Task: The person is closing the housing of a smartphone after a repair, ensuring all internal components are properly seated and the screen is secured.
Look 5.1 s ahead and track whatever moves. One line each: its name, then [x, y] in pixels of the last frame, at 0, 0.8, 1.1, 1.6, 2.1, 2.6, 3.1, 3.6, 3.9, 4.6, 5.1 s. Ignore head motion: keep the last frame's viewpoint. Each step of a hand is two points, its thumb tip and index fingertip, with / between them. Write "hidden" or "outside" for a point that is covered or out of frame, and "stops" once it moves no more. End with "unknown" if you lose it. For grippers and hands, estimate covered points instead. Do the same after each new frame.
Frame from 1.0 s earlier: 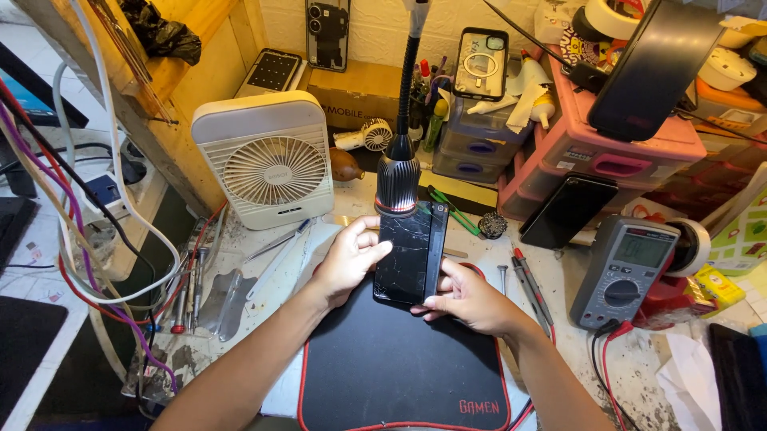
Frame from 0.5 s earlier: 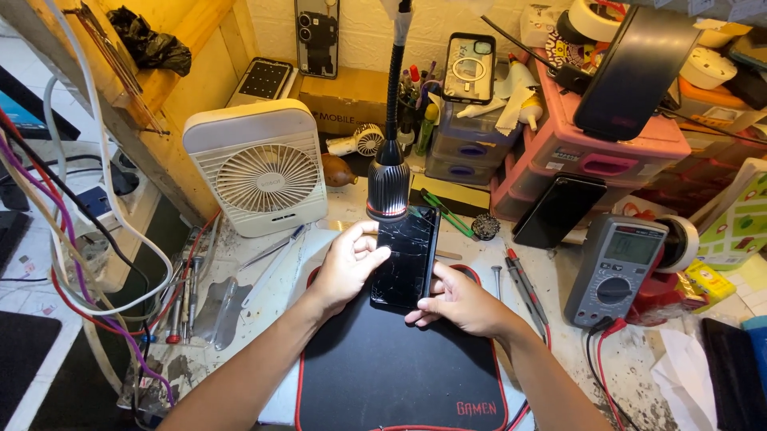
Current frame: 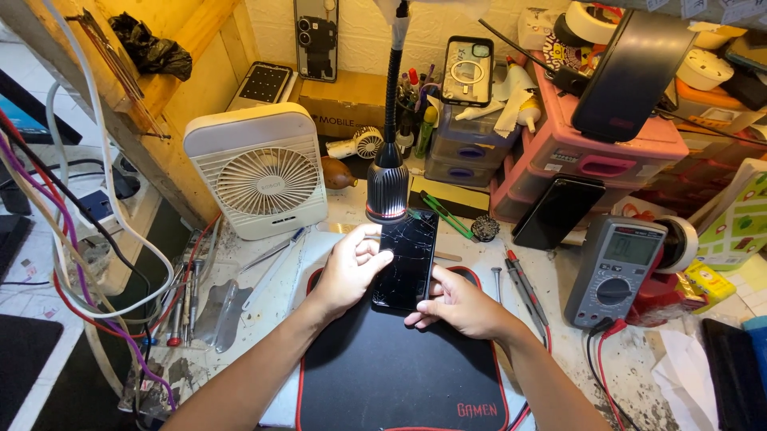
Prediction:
black smartphone with cracked screen: [404, 262] [406, 260] [402, 261] [387, 277] [387, 269] [394, 271] [394, 271] [395, 269] [396, 271] [417, 268] [416, 276]
left hand: [391, 254]/[391, 229] [393, 255]/[383, 231] [393, 255]/[386, 237] [380, 242]/[386, 228] [368, 230]/[368, 221] [376, 242]/[381, 236] [375, 241]/[376, 236] [376, 242]/[378, 236] [376, 242]/[378, 237] [386, 265]/[393, 254] [392, 271]/[398, 265]
right hand: [417, 307]/[404, 273] [411, 302]/[400, 280] [406, 301]/[404, 291] [404, 313]/[393, 293] [405, 300]/[402, 261] [420, 291]/[410, 258] [419, 287]/[413, 262] [414, 305]/[415, 270] [417, 298]/[418, 277] [441, 272]/[440, 263] [438, 271]/[427, 267]

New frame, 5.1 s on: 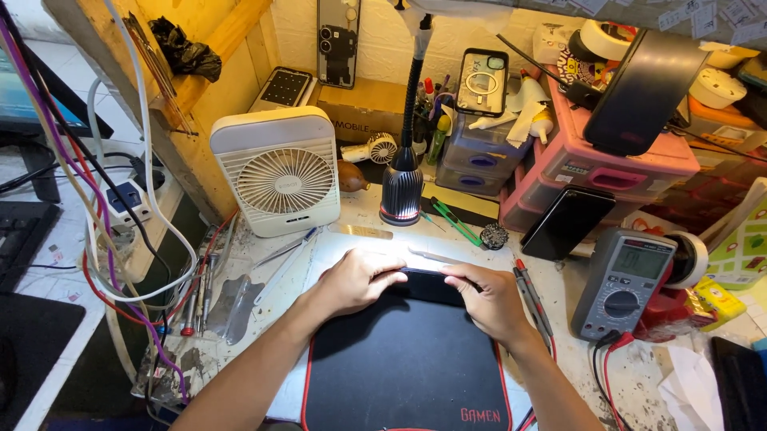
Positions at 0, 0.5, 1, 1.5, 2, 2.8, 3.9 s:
black smartphone with cracked screen: [425, 279] [422, 272] [425, 271] [423, 272] [433, 256] [430, 256] [422, 261]
left hand: [402, 273]/[408, 267] [394, 258]/[403, 256] [393, 260]/[402, 252] [396, 259]/[403, 254] [392, 252]/[400, 267] [390, 249]/[387, 268] [379, 236]/[365, 253]
right hand: [447, 275]/[437, 271] [455, 285]/[446, 269] [461, 279]/[453, 270] [453, 280]/[452, 261] [474, 259]/[468, 249] [473, 264]/[469, 254] [462, 266]/[457, 253]

